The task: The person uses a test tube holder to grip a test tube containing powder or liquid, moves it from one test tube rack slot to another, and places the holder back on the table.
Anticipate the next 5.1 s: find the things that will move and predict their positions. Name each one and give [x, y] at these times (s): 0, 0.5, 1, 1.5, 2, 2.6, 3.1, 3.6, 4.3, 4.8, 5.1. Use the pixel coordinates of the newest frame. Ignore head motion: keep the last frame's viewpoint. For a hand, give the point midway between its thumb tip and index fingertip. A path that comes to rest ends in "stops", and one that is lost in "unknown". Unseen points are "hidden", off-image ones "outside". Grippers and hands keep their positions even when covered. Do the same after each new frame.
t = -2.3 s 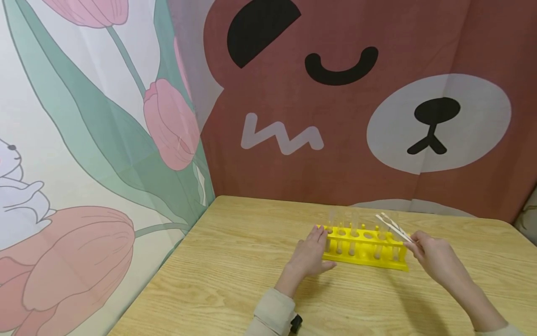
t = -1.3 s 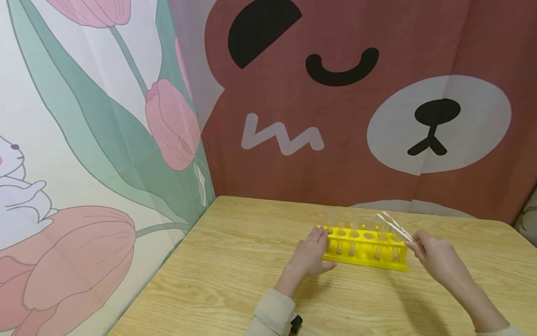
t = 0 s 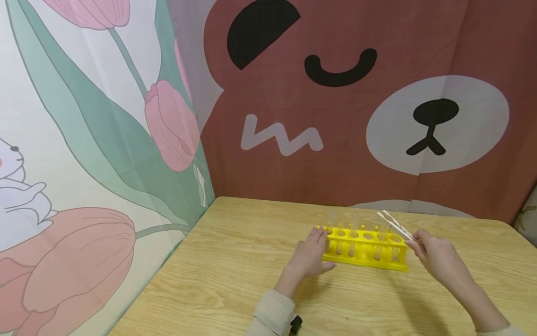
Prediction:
wooden test tube clamp: [399, 228] [399, 227] [400, 226] [401, 225] [402, 226] [404, 228] [405, 229] [405, 230] [406, 232] stops

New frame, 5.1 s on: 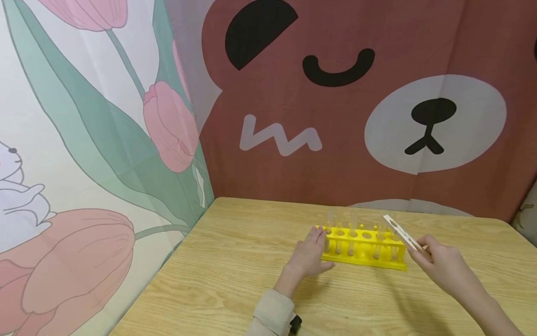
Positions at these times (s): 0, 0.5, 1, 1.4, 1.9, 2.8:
wooden test tube clamp: [404, 235] [405, 236] [405, 239] [404, 242] [404, 245] [405, 251]
right hand: [415, 251] [416, 252] [415, 257] [412, 260] [413, 264] [416, 271]

